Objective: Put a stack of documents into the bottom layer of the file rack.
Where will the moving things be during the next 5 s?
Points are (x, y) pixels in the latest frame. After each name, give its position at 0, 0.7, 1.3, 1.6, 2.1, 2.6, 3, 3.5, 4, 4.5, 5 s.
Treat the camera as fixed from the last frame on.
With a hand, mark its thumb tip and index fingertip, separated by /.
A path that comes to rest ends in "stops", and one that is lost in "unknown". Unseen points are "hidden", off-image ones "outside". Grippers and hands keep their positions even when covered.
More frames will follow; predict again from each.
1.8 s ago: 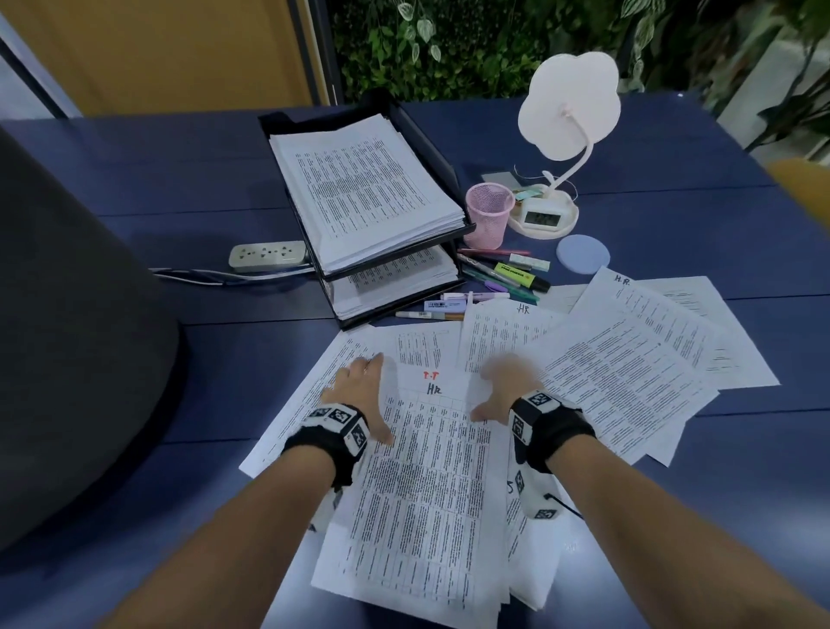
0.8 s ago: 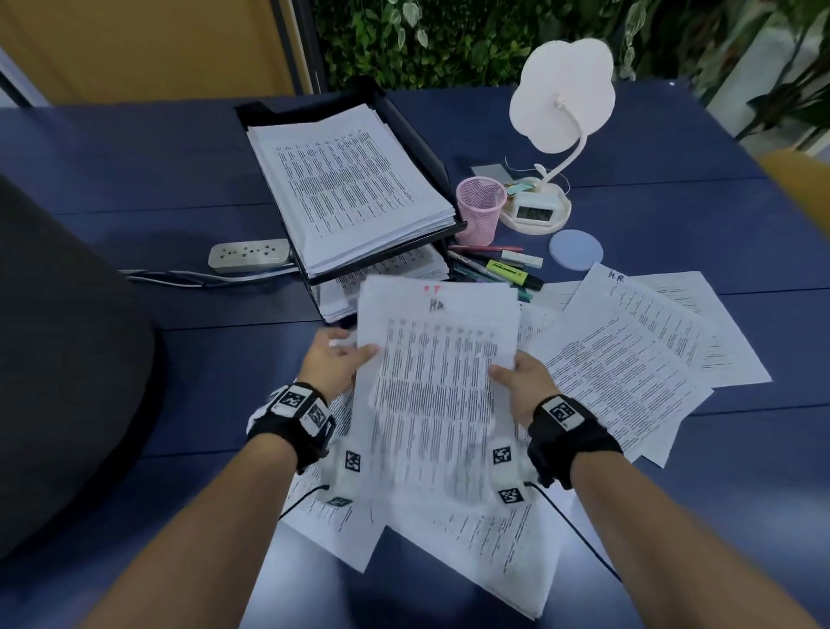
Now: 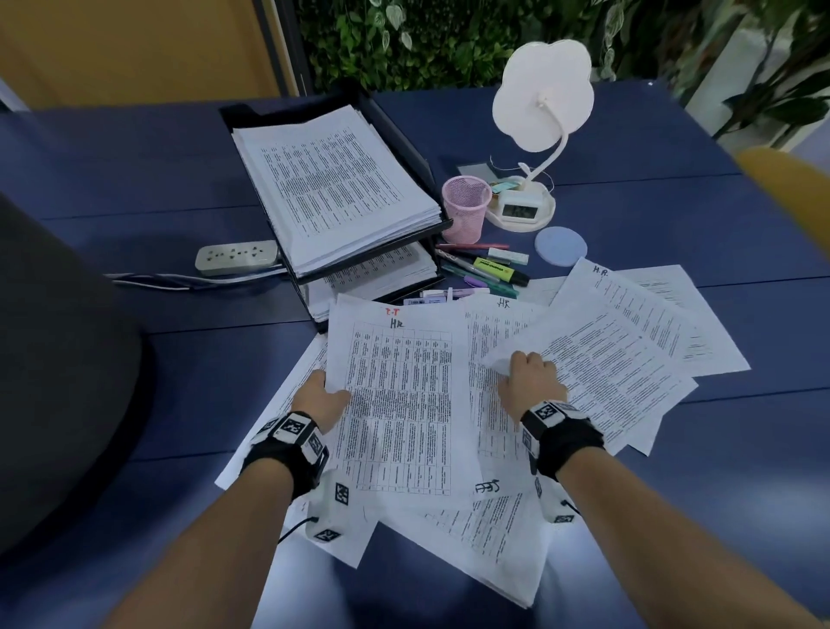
stack of printed documents marked H.R.: (399, 402) (420, 401) (426, 399) (428, 403) (430, 401) (458, 394) (475, 421) (513, 442) (514, 438) (499, 386) (494, 377)
left hand: (344, 389)/(337, 382) (371, 397)/(356, 384) (374, 389)/(363, 376) (374, 387)/(362, 378) (374, 386)/(361, 379) (371, 382)/(371, 372) (407, 359)/(391, 361) (455, 378)/(432, 368) (476, 358)/(451, 337) (452, 355)/(438, 344) (449, 359)/(441, 344)
right hand: (510, 376)/(520, 362) (466, 373)/(468, 373) (509, 380)/(510, 359) (528, 375)/(535, 355) (484, 353)/(488, 360) (538, 365)/(571, 357) (540, 381)/(566, 375) (555, 386)/(603, 380) (561, 385)/(591, 378) (564, 364)/(570, 374) (549, 374)/(555, 358)

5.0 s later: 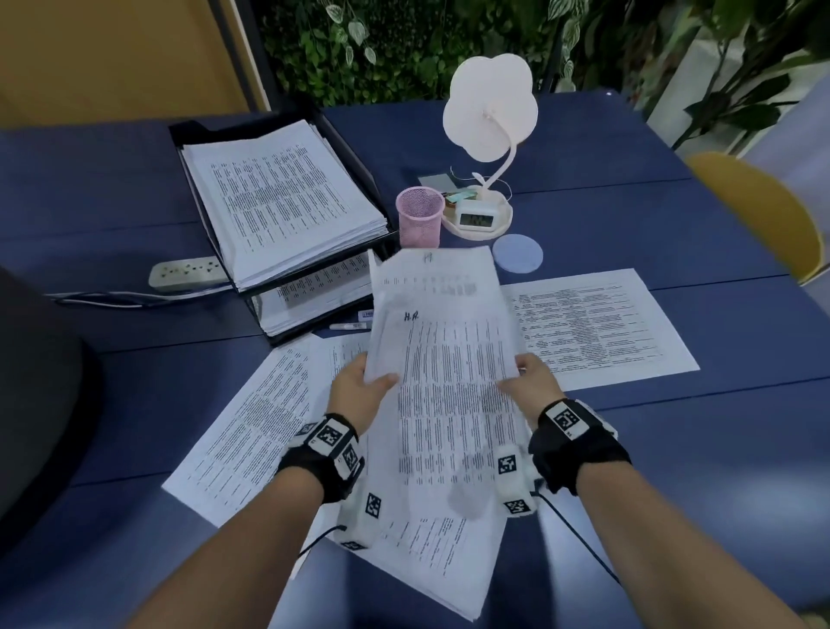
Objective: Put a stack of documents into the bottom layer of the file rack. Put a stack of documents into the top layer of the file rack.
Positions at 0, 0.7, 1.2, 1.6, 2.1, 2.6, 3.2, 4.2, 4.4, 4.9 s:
stack of printed documents marked H.R.: (444, 386) (423, 287) (432, 292) (433, 287) (388, 377) (341, 336) (323, 301) (325, 292) stops
stack of printed documents marked I.T. and Security: hidden (425, 437) (425, 437) (425, 437) (425, 437) (425, 437) (425, 437) (425, 437) (401, 407) (425, 412)
left hand: (395, 370)/(388, 355) (349, 293)/(332, 268) (375, 262)/(338, 243) (366, 294)/(355, 274) (331, 376)/(329, 369) (312, 398)/(305, 378) (267, 318)/(255, 313) (303, 359)/(296, 353) (326, 383)/(304, 369) (365, 391)/(343, 386)
right hand: (499, 382)/(506, 365) (501, 296)/(505, 270) (485, 316)/(483, 300) (483, 332)/(487, 303) (453, 374)/(453, 364) (403, 327)/(391, 325) (384, 291)/(380, 276) (449, 320)/(449, 313) (475, 352)/(482, 336) (459, 390)/(458, 356)

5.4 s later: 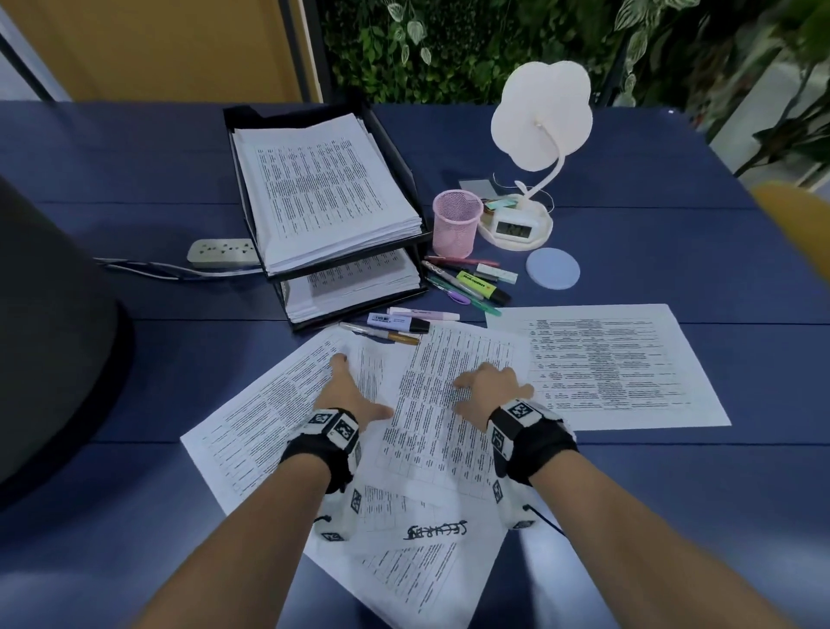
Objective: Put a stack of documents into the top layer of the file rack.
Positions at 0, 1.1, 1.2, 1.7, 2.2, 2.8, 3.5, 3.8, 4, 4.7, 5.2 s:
stack of printed documents marked I.T. and Security: (428, 421) (428, 429) (428, 429) (428, 429) (422, 435) (396, 450) (386, 434) (363, 406) (366, 353) (339, 300) (369, 397)
lilac highlighter with black cap: (397, 322) (433, 299) (438, 297) (450, 298) stops
grey and orange pen: (381, 333) (415, 303) (425, 299) (453, 309) stops
white and purple pen: (423, 313) (464, 291) stops
left hand: (392, 411)/(342, 359) (388, 410)/(359, 350) (386, 413)/(362, 351) (384, 418)/(367, 350) (385, 408)/(348, 342) (373, 439)/(347, 366) (348, 392)/(339, 384) (312, 373)/(310, 357) (310, 341)/(298, 324) (271, 292)/(265, 274) (264, 364)/(253, 355)
right hand: (455, 401)/(453, 379) (449, 333)/(435, 314) (452, 333)/(443, 312) (437, 363)/(471, 322) (449, 346)/(447, 326) (425, 391)/(443, 350) (428, 363)/(445, 352) (441, 346)/(464, 340) (421, 350)/(422, 330) (401, 303)/(409, 275) (421, 377)/(421, 364)

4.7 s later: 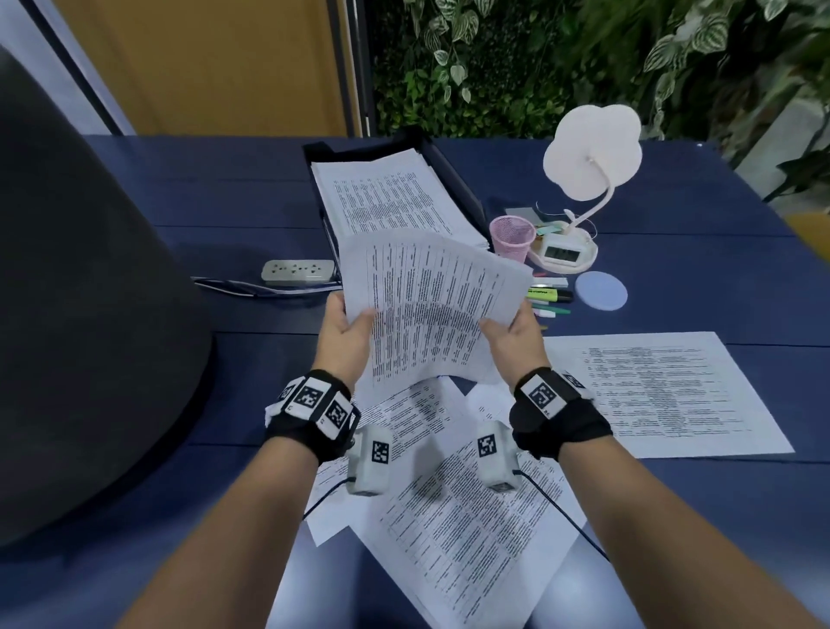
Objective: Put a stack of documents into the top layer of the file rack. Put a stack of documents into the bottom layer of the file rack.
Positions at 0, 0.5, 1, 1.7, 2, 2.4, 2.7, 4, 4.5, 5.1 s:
stack of printed documents marked I.T. and Security: (428, 315) (435, 409) (437, 426) (413, 421) (410, 422) (408, 407) (389, 312) (394, 190) (391, 215) (396, 218)
left hand: (370, 307)/(367, 291) (344, 374)/(330, 366) (341, 419)/(321, 391) (325, 408)/(327, 418) (356, 421)/(347, 425) (337, 411)/(345, 398) (324, 351)/(322, 336) (352, 274)/(345, 242) (368, 266)/(358, 248) (385, 320)/(382, 281)
right hand: (483, 319)/(489, 294) (488, 390)/(486, 378) (496, 412)/(508, 404) (474, 416)/(491, 396) (476, 402)/(476, 395) (457, 383)/(463, 380) (448, 320)/(447, 314) (477, 262)/(467, 252) (469, 244)/(478, 235) (507, 337)/(514, 336)

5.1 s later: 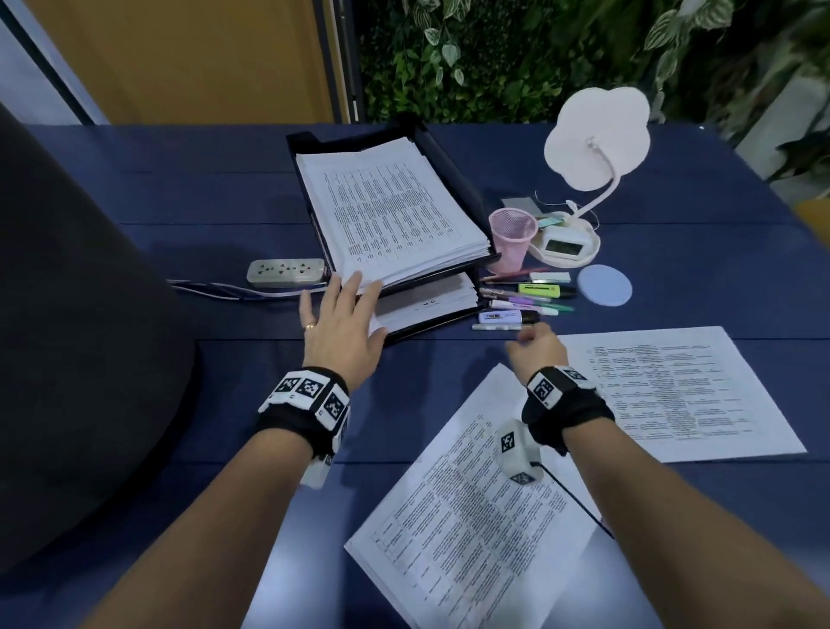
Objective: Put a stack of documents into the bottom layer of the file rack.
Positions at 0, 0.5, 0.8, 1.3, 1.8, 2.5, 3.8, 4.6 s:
unlabelled stack of printed documents: (469, 512) (487, 516) (500, 519) (504, 520) (472, 492) (459, 462) (469, 445) (459, 336)
single sheet with a printed table: (668, 392) (668, 392) (677, 395) (663, 389) (581, 405) (511, 373) (464, 427) (457, 329)
left hand: (382, 328)/(377, 285) (473, 434)/(433, 396) (481, 463)/(437, 419) (484, 469)/(447, 433) (407, 396)/(394, 420) (404, 422)/(399, 402) (412, 435)/(399, 415) (400, 345)/(374, 325)
right hand: (511, 341)/(518, 339) (570, 411)/(583, 392) (569, 421)/(595, 395) (582, 423)/(589, 402) (509, 452)/(512, 450) (576, 380)/(608, 401) (514, 388)/(509, 362) (517, 337)/(512, 323)

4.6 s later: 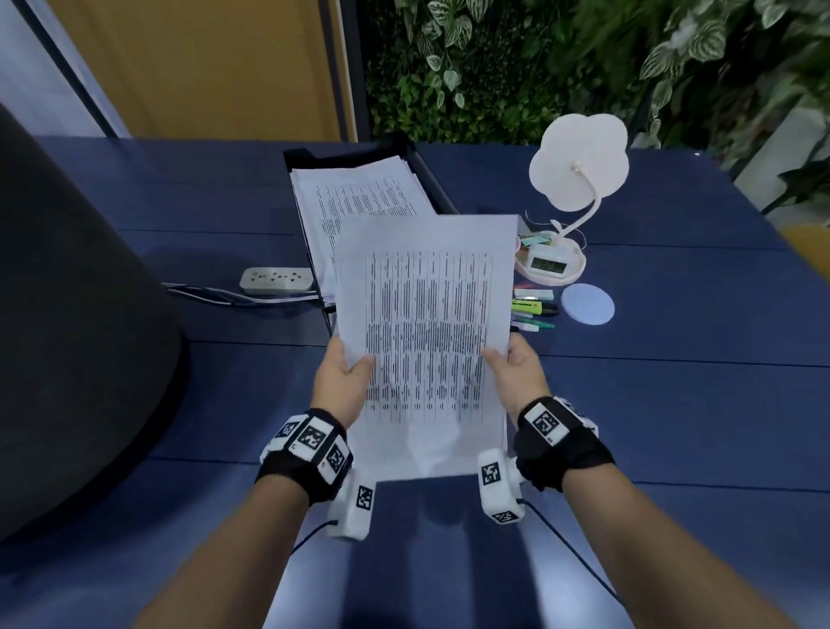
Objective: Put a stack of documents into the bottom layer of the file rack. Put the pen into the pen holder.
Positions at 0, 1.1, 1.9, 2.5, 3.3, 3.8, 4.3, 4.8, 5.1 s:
unlabelled stack of printed documents: (425, 344) (409, 350) (405, 376) (397, 327) (397, 318) stops
single sheet with a printed table: (425, 337) (409, 348) (405, 366) (397, 327) (397, 318) stops
grey and orange pen: (490, 340) (490, 340) (490, 340) (490, 340) (490, 340) (490, 340) (490, 340) (490, 340) (481, 365)
yellow highlighter with black cap: (533, 307) (533, 307) (533, 307) (533, 307) (533, 307) (533, 307) (506, 302) (533, 324) (551, 338)
white and purple pen: (503, 321) (503, 321) (503, 321) (503, 321) (503, 321) (503, 321) (492, 323) (482, 324) hidden
left hand: (370, 350)/(348, 330) (354, 361)/(351, 344) (368, 430)/(361, 417) (350, 342)/(341, 331) (344, 334)/(345, 330) (419, 399)/(413, 358) (454, 405)/(441, 352) (455, 406)/(445, 351) (459, 349)/(460, 323)
right hand: (486, 348)/(482, 334) (475, 392)/(467, 375) (471, 386)/(464, 381) (456, 333)/(454, 326) (461, 306)/(454, 295) (482, 336)/(498, 309) (475, 312)/(514, 278) (476, 316)/(498, 291) (485, 331)/(506, 311)

